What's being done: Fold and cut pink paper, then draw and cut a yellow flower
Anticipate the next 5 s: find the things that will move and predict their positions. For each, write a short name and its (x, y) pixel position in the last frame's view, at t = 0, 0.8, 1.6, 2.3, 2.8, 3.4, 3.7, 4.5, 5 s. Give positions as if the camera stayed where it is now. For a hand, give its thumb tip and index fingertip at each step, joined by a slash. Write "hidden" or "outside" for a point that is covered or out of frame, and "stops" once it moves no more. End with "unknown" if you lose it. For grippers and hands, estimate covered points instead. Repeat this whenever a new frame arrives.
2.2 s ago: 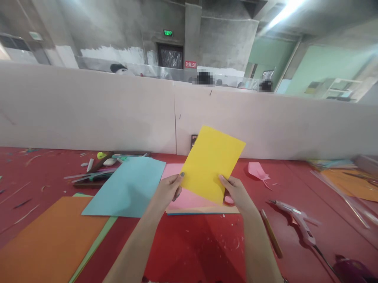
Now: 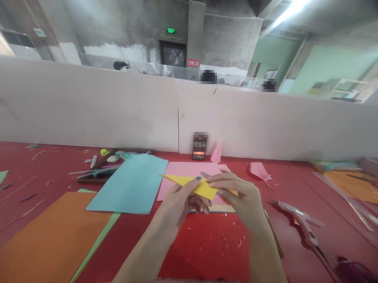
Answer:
yellow paper sheet: (200, 187) (209, 214) (186, 222) (193, 217) (191, 218) (187, 212) (185, 216) (209, 207) (203, 200)
left hand: (200, 177)/(203, 194) (186, 172)/(185, 182) (160, 213)/(159, 209) (166, 210)/(166, 212) (162, 211)/(162, 211) (165, 205)/(171, 200) (162, 209)/(171, 205) (173, 213)/(174, 199) (165, 220)/(179, 203)
right hand: (217, 188)/(212, 186) (219, 191)/(214, 183) (235, 205)/(232, 198) (252, 212)/(251, 207) (255, 212)/(251, 205) (227, 208)/(216, 208) (221, 214)/(216, 207) (229, 215)/(225, 214) (244, 204)/(229, 204)

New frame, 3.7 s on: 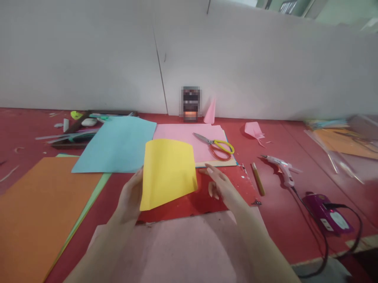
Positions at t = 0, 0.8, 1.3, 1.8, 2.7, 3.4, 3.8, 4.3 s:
yellow paper sheet: (169, 173) (195, 164) (189, 158) (183, 144) (196, 152) stops
red cutting mat: (192, 201) (192, 201) (192, 201) (192, 201) (192, 198) (194, 189) (196, 188) (188, 216)
left hand: (146, 169)/(157, 165) (159, 171)/(160, 160) (151, 178)/(165, 162) (159, 152)/(171, 139) (135, 192)/(133, 176) (124, 208)/(128, 211) (138, 197)/(137, 185) (119, 212)/(122, 196)
right hand: (209, 169)/(204, 164) (216, 169)/(212, 169) (231, 159)/(216, 161) unknown

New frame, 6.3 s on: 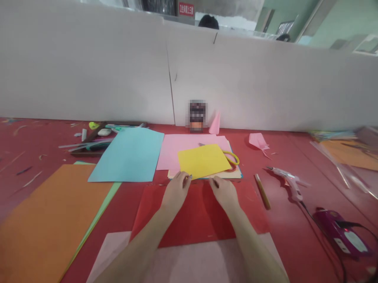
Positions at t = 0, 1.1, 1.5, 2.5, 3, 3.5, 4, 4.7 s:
yellow paper sheet: (203, 161) (203, 159) (206, 164) (197, 180) (196, 204) (195, 200) (193, 194) (193, 191)
yellow pen with clear cap: (262, 192) (262, 192) (262, 192) (261, 187) (265, 190) (259, 187) (230, 178) (226, 177)
left hand: (188, 176)/(189, 180) (191, 182)/(193, 169) (178, 186)/(195, 169) (175, 192)/(191, 186) (182, 243)/(190, 218) (183, 235)/(189, 213) (195, 198)/(190, 198) (200, 211)/(200, 201)
right hand: (214, 177)/(215, 187) (222, 170)/(220, 165) (231, 168)/(231, 163) (258, 179)/(260, 186) (263, 190)/(262, 190) (256, 184)/(253, 185) (225, 174)/(223, 177) (221, 180)/(222, 172)

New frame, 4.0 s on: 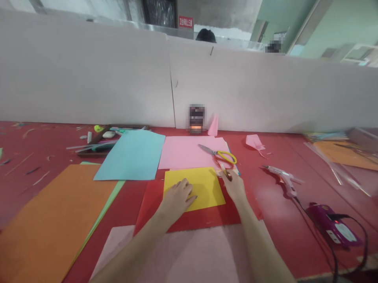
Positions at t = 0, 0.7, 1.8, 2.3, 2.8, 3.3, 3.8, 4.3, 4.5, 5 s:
yellow pen with clear cap: (227, 175) (224, 175) (226, 173) (212, 184) (216, 190) (236, 182) (212, 181) (206, 186) stops
left hand: (195, 195)/(190, 196) (200, 207)/(200, 198) (203, 207)/(205, 188) (203, 208)/(204, 188) (200, 197)/(199, 200) (197, 198)/(194, 210) (195, 192)/(196, 198) stops
right hand: (223, 172)/(222, 175) (219, 178)/(220, 171) (226, 171)/(223, 165) (214, 176)/(214, 171) (202, 185)/(207, 192) (232, 173)/(237, 189) (209, 187)/(206, 173) (205, 184)/(209, 186) (205, 186)/(209, 187) (204, 189)/(208, 189)

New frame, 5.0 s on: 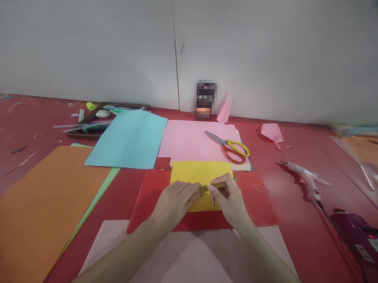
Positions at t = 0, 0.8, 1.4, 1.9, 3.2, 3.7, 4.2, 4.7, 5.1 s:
yellow paper sheet: (204, 184) (205, 185) (197, 171) (204, 181) (204, 184) (203, 183) stops
yellow pen with clear cap: (213, 186) (251, 164) (258, 162) (235, 175) (238, 187) (232, 179) (235, 177) (234, 175) (233, 174)
left hand: (198, 191)/(198, 192) (203, 211)/(212, 191) (194, 187)/(198, 183) (204, 207)/(206, 210) (191, 205)/(193, 196) (190, 203)/(202, 186) (191, 204)/(201, 186) (187, 202)/(195, 182) (187, 199)/(193, 176)
right hand: (210, 186)/(215, 187) (243, 165)/(253, 161) (252, 162)/(256, 164) (239, 178)/(240, 173) (234, 170)/(238, 177) (232, 172)/(233, 169) (230, 171)/(237, 167) unknown

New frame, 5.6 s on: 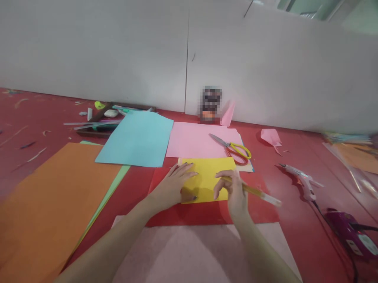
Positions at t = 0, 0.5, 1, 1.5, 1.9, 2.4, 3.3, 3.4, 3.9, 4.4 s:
yellow pen with clear cap: (253, 191) (226, 184) (223, 192) (222, 196) (222, 199) (221, 200) (216, 203) stops
left hand: (194, 198)/(197, 177) (188, 201)/(191, 188) (186, 200)/(189, 189) (187, 201)/(189, 189) (185, 191)/(190, 186) stops
right hand: (237, 172)/(219, 180) (211, 177)/(207, 188) (208, 184)/(207, 197) (205, 187)/(206, 197) (203, 191)/(204, 200) (205, 191)/(210, 202) (199, 196)/(207, 206) stops

